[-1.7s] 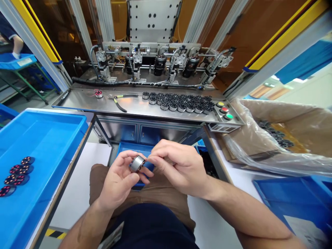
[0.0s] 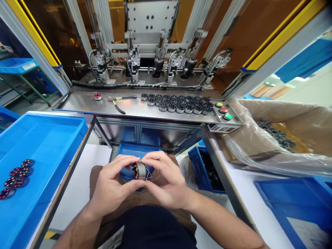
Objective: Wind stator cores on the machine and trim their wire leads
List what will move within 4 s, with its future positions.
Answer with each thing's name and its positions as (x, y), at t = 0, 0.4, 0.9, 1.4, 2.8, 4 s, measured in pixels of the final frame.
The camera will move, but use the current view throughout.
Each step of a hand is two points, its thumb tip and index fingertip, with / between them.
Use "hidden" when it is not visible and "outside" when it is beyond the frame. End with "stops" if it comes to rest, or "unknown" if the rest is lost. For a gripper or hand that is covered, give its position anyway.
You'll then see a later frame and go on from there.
copper-wound stator core: (140, 171) (140, 169) (142, 171) (137, 175) (100, 167) (122, 169)
green and black wire cutters: (118, 102) (118, 102) (118, 102) (118, 102) (130, 98) (144, 186)
left hand: (140, 181)/(139, 160) (143, 179)/(140, 160) (137, 178)/(146, 162) (135, 180)/(142, 169) (100, 173)/(99, 159) (125, 176)/(121, 160)
right hand: (144, 180)/(142, 163) (150, 172)/(150, 177) (149, 178)/(154, 180) (146, 190)/(151, 176) (126, 95)/(124, 101) (147, 196)/(134, 175)

